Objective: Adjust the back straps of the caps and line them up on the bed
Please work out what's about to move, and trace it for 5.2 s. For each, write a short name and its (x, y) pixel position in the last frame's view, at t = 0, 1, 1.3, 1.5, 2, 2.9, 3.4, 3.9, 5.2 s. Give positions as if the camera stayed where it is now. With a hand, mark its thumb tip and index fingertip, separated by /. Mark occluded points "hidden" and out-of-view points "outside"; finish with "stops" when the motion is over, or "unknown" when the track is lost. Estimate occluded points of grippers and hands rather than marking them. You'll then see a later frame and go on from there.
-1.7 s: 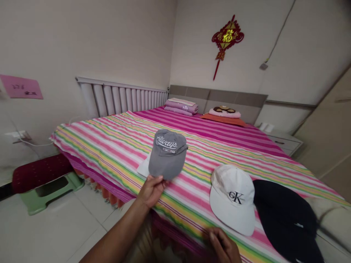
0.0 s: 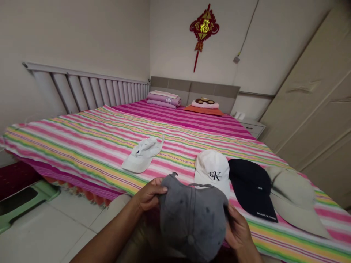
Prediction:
gray Always cap: (193, 219) (183, 230) (182, 230) (181, 229) (179, 232) (183, 237) (182, 237) (181, 239) (184, 246)
left hand: (169, 190)/(173, 186) (185, 192)/(186, 191) (185, 195)/(187, 191) (185, 195)/(185, 189) (185, 194)/(183, 190) (190, 202)/(189, 197) (186, 204)/(185, 197) (190, 204)/(192, 200) (193, 215)/(193, 211)
right hand: (223, 203)/(218, 198) (207, 192)/(207, 203) (196, 189)/(196, 197) (194, 187)/(195, 196) (192, 195)/(192, 202) (192, 198)/(192, 202) (188, 206)/(187, 200) (195, 199)/(196, 203) (198, 209)/(203, 208)

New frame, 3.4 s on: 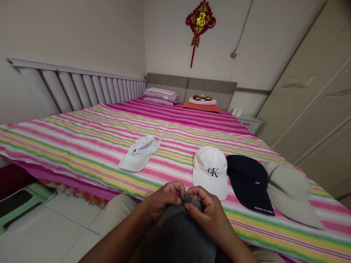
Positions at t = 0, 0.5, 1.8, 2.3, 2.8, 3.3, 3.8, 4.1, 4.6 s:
gray Always cap: (181, 236) (180, 238) (183, 245) (184, 249) (184, 246) (182, 246) (182, 238) (175, 247) (189, 238)
left hand: (184, 202)/(183, 195) (188, 202)/(190, 198) (191, 213)/(191, 209) (193, 214)/(194, 203) (193, 215)/(192, 203) (194, 214)/(189, 203) (191, 203)/(184, 196) (191, 201)/(186, 196) (186, 198)/(189, 193)
right hand: (187, 204)/(185, 199) (193, 197)/(194, 201) (196, 207)/(201, 205) (197, 208)/(204, 205) (197, 212)/(206, 209) (195, 208)/(201, 202) (192, 203)/(187, 201) (188, 213)/(181, 213) (197, 194)/(202, 210)

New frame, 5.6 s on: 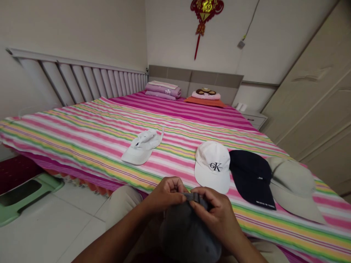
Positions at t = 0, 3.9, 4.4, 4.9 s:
gray Always cap: (186, 232) (166, 182) (175, 175) (178, 157)
right hand: (193, 202)/(190, 195) (188, 176)/(183, 174) (196, 166)/(194, 164) (190, 161)/(193, 156)

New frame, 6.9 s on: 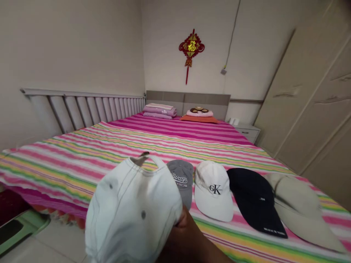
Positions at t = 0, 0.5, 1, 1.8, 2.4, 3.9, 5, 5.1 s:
pale cap with brass buckle: (133, 212) (153, 241) (179, 255) outside outside outside outside outside
right hand: (160, 241)/(149, 216) outside/(184, 246) (218, 261)/(204, 233) (244, 248)/(233, 251) (228, 253)/outside (209, 236)/(218, 259) (203, 249)/outside (204, 247)/outside

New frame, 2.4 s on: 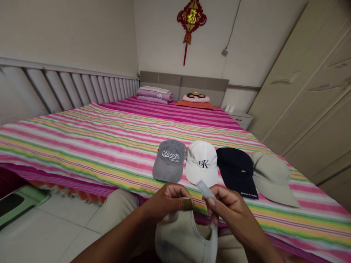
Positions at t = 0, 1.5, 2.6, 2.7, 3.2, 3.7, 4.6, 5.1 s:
pale cap with brass buckle: (184, 237) (181, 236) (179, 238) (179, 237) (176, 235) (175, 237) (175, 242) (175, 240)
left hand: (193, 202)/(191, 204) (183, 200)/(183, 192) (184, 206)/(186, 197) (184, 205)/(186, 197) (183, 205)/(185, 197) (180, 207)/(183, 199) (182, 209)/(184, 198) (183, 204)/(182, 208)
right hand: (205, 199)/(209, 208) (192, 191)/(198, 207) (187, 199)/(193, 213) (187, 198)/(192, 211) (186, 200)/(194, 202) (183, 201)/(186, 214) (185, 201)/(189, 212) (186, 200)/(189, 209)

